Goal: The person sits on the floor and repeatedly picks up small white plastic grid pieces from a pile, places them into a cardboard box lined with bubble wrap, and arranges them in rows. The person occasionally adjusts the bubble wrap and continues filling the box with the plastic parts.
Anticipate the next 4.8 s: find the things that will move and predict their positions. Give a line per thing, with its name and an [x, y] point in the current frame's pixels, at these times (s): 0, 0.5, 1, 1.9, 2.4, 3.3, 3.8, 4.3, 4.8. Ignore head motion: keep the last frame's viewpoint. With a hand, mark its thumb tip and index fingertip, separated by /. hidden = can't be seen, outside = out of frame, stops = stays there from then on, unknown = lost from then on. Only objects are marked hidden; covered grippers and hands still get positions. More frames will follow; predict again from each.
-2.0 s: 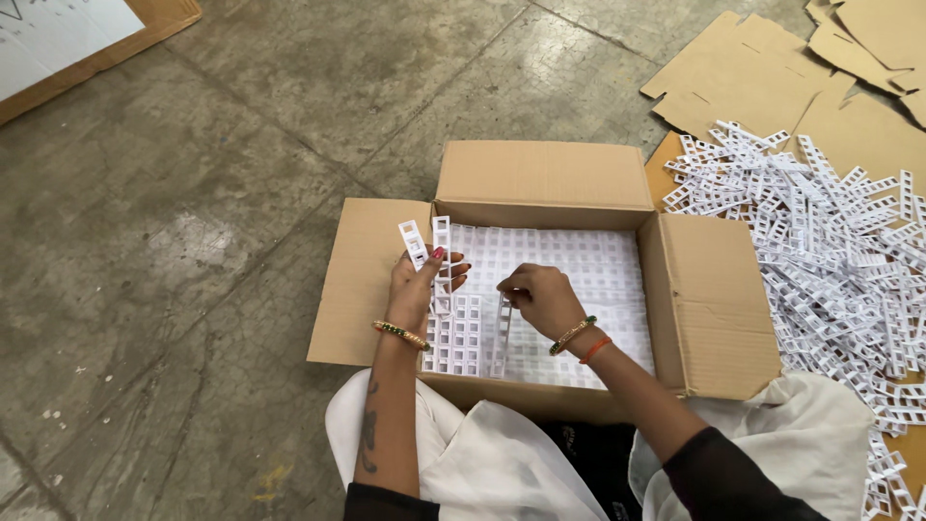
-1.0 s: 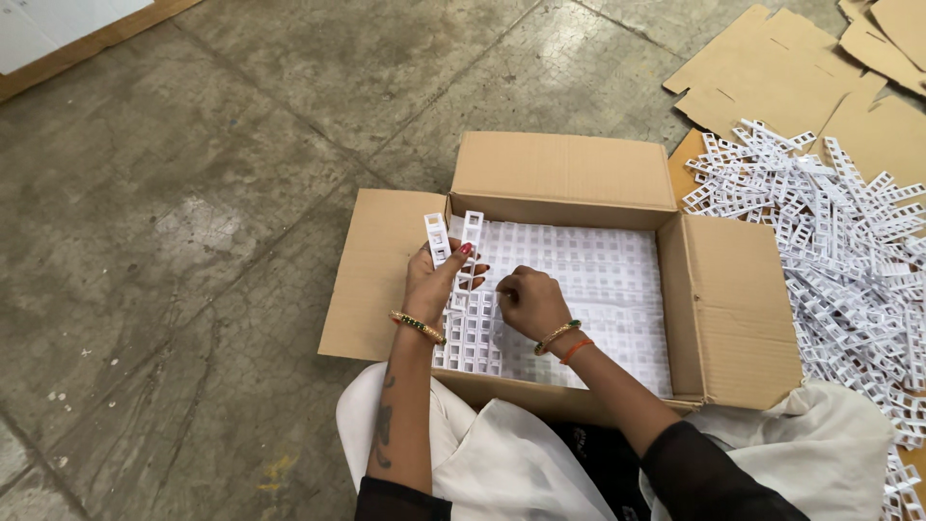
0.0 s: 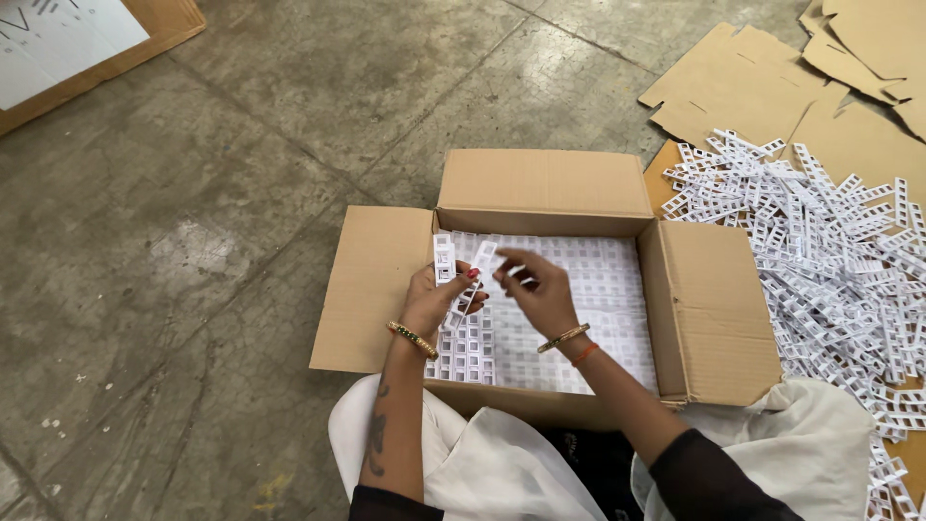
white plastic grid strip: [473, 282] [474, 284] [475, 271] [502, 341] stops
white plastic grid strip: [444, 271] [452, 267] [416, 272] [428, 265] [440, 264] [492, 282] [498, 280] [534, 315] [516, 346]
white plastic grid strip: [444, 268] [449, 264] [414, 269] [429, 263] [441, 265] [486, 285] [487, 290] [468, 269] [473, 272]
left hand: [473, 272]/[470, 272] [475, 269]/[477, 269] [427, 259]/[430, 256] [440, 261]/[446, 259] [445, 262]/[457, 253] [485, 282]/[490, 273] [488, 289]/[485, 282] [466, 265]/[461, 258] [469, 273]/[466, 264]
right hand: [498, 276]/[497, 255] [510, 258]/[509, 240] [518, 259]/[520, 251] [513, 307]/[507, 315] [507, 307]/[505, 311] [513, 259]/[504, 249] [514, 270]/[511, 267] [545, 289]/[539, 286] [527, 309]/[521, 306]

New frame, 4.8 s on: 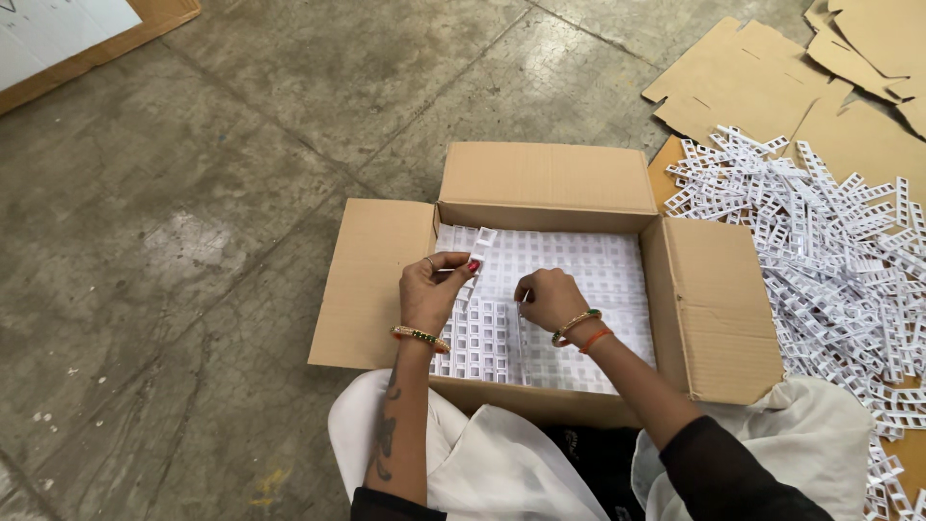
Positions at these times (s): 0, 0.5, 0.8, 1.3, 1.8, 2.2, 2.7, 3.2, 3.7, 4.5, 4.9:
white plastic grid strip: [475, 266] [480, 268] [481, 269] [484, 268] [485, 271] [497, 292] [538, 307] [529, 342] [530, 343] [522, 338] [522, 338]
left hand: [470, 267]/[467, 258] [474, 268]/[473, 261] [475, 270]/[472, 262] [476, 268]/[472, 264] [481, 270]/[479, 265] [493, 282]/[508, 279] [455, 257]/[460, 249] [453, 256]/[456, 251] [457, 257]/[459, 250] [429, 265]/[432, 259] [414, 261]/[417, 258]
right hand: [528, 305]/[521, 301] [526, 303]/[520, 299] [538, 301]/[529, 297] [524, 300]/[518, 303] [514, 289]/[510, 286] [528, 254]/[523, 235] [545, 275]/[538, 274] [539, 304]/[530, 304] [534, 306]/[529, 307] [814, 317]/[877, 291] [778, 290]/[815, 258]

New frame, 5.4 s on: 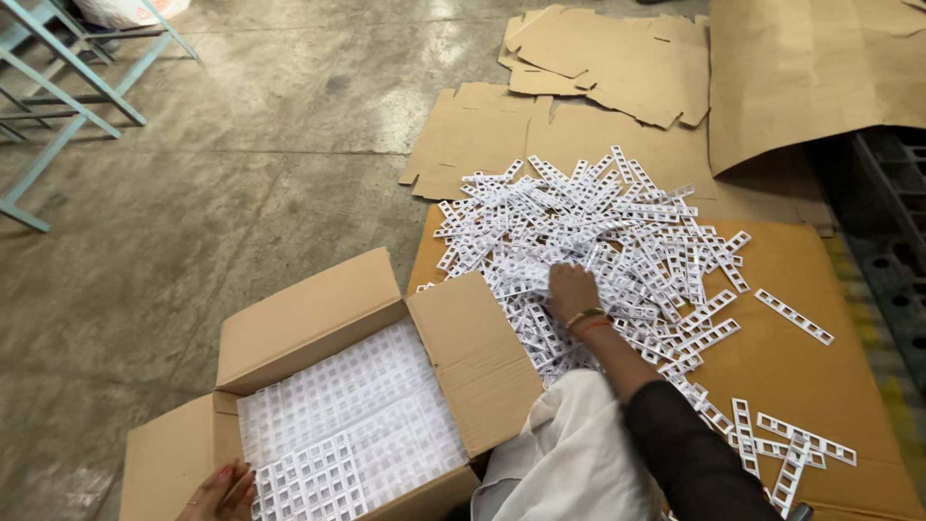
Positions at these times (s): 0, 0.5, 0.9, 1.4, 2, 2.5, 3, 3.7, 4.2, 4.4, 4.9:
bunch of white plastic grid strips: [561, 281] [623, 258] [631, 267] [556, 368] [542, 353] [543, 348] [573, 358] [472, 403] [354, 450] [289, 435] [221, 461]
white plastic grid strip: hidden hidden hidden hidden hidden hidden hidden [493, 427] [374, 462] [330, 437] [364, 469]
left hand: [228, 449]/[237, 443] [242, 457]/[252, 448] [304, 427]/[314, 415] [459, 333]/[472, 332] [565, 357]/[559, 347] [561, 334]/[546, 321] [622, 377]/[605, 347] [494, 407]/[500, 394] [369, 456]/[380, 442] [307, 429]/[317, 429] [244, 439]/[249, 436]
right hand: [558, 289]/[559, 277] [607, 275]/[603, 270] [627, 277]/[613, 268] [543, 377]/[536, 358] [553, 404]/[568, 359] [632, 363]/[588, 347] [624, 358]/[595, 337] [520, 384]/[515, 357] [407, 408]/[398, 391] [360, 383]/[350, 370] [362, 425]/[356, 431]

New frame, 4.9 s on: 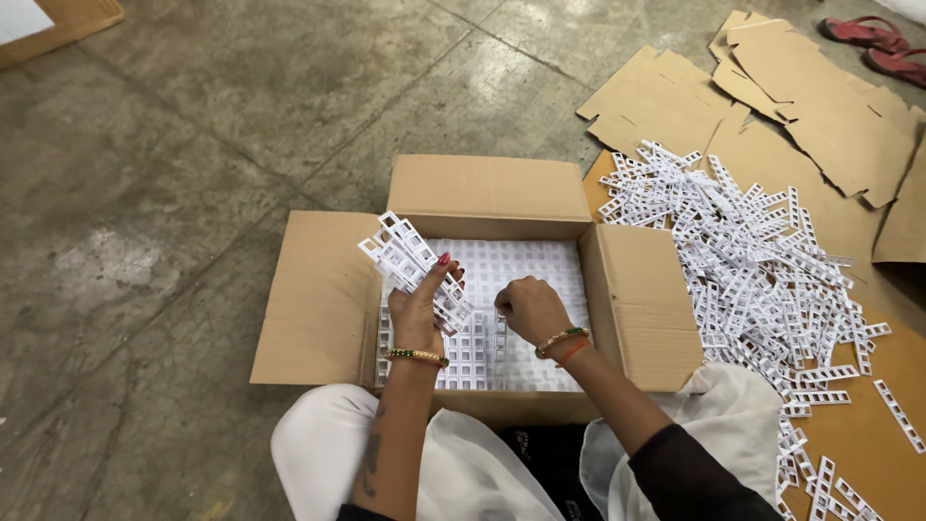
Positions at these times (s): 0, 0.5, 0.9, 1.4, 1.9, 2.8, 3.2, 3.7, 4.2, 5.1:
bunch of white plastic grid strips: [415, 271] [415, 271] [424, 273] [440, 275] [479, 288] [451, 275] [454, 277] [481, 294] [491, 298] [442, 286]
white plastic grid strip: hidden hidden hidden hidden [511, 297] [512, 352] stops
white plastic grid strip: hidden hidden hidden hidden hidden hidden hidden [513, 282] [525, 281] [541, 320]
left hand: [447, 263]/[443, 263] [447, 265]/[445, 264] [456, 269]/[451, 266] [466, 280]/[468, 272] [500, 306]/[496, 294] [475, 279]/[474, 276] [476, 281]/[478, 277] [501, 305]/[496, 292] [508, 297]/[516, 293] [462, 275]/[461, 275]
right hand: [510, 307]/[501, 309] [505, 310]/[502, 313] [500, 312]/[498, 319] [492, 313]/[489, 317] [513, 262]/[512, 250] [515, 316]/[512, 320] [510, 321]/[508, 326] [521, 256]/[520, 237] [549, 254]/[542, 233] [536, 282]/[528, 278]

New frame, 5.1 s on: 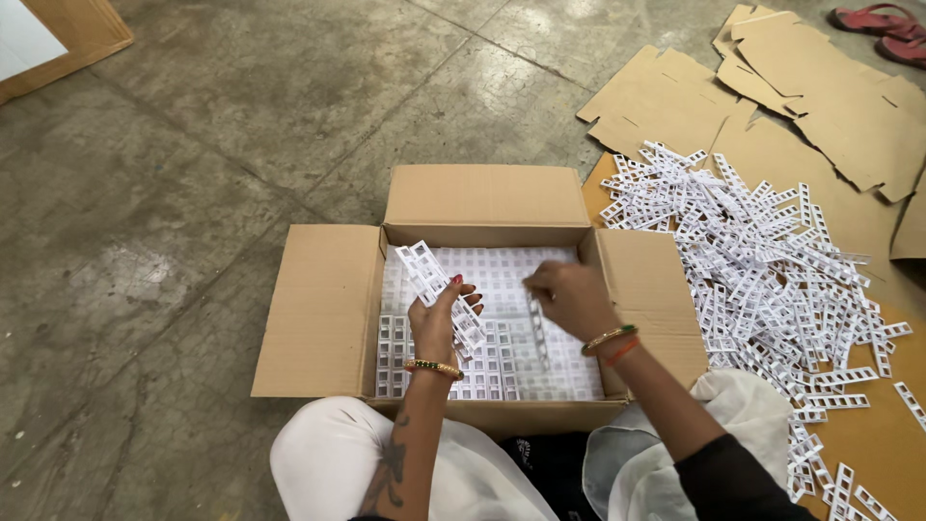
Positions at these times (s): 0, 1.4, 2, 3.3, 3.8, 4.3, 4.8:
bunch of white plastic grid strips: [440, 295] [473, 301] [488, 300] [494, 315] [450, 303] [455, 304] [487, 311]
white plastic grid strip: [538, 327] [524, 361] stops
white plastic grid strip: hidden hidden [516, 302] [556, 285] [538, 355] stops
left hand: [459, 284]/[460, 283] [495, 307]/[491, 296] [514, 315]/[500, 301] [511, 311]/[509, 307] [470, 292]/[464, 288] [473, 296]/[468, 290] [511, 312]/[513, 308]
right hand: [534, 289]/[526, 285] [519, 290]/[510, 279] [514, 279]/[519, 264] [573, 243]/[570, 240] [537, 314]/[535, 317] [532, 324]/[531, 325] [536, 292]/[526, 272]

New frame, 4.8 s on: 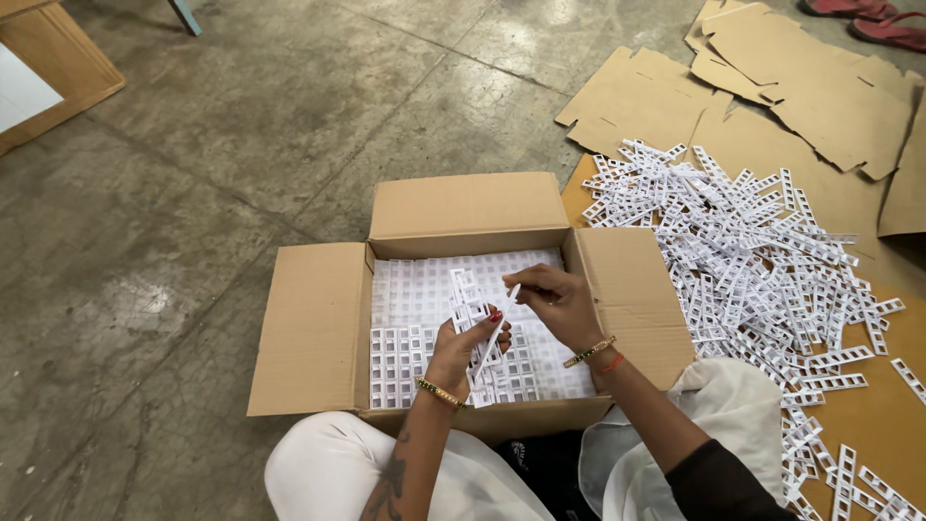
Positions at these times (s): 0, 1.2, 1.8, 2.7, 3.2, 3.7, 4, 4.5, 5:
bunch of white plastic grid strips: [472, 318] [443, 320] [459, 320] [492, 340] [469, 329] stops
white plastic grid strip: [496, 331] [541, 353] [542, 362] stops
white plastic grid strip: hidden hidden hidden [514, 344] [530, 327] [556, 347] [560, 356] [558, 365] [559, 364]
left hand: [494, 318]/[497, 314] [461, 305]/[458, 302] [466, 309]/[470, 301] [506, 326]/[512, 320] [479, 316]/[488, 313] [467, 312]/[474, 310] stops
right hand: [517, 296]/[506, 278] [543, 318]/[531, 319] [533, 329]/[528, 328] [514, 304]/[505, 294] [532, 298]/[530, 288] [558, 304]/[555, 311] [560, 307]/[556, 312] [548, 325]/[546, 328] [547, 321]/[546, 325]

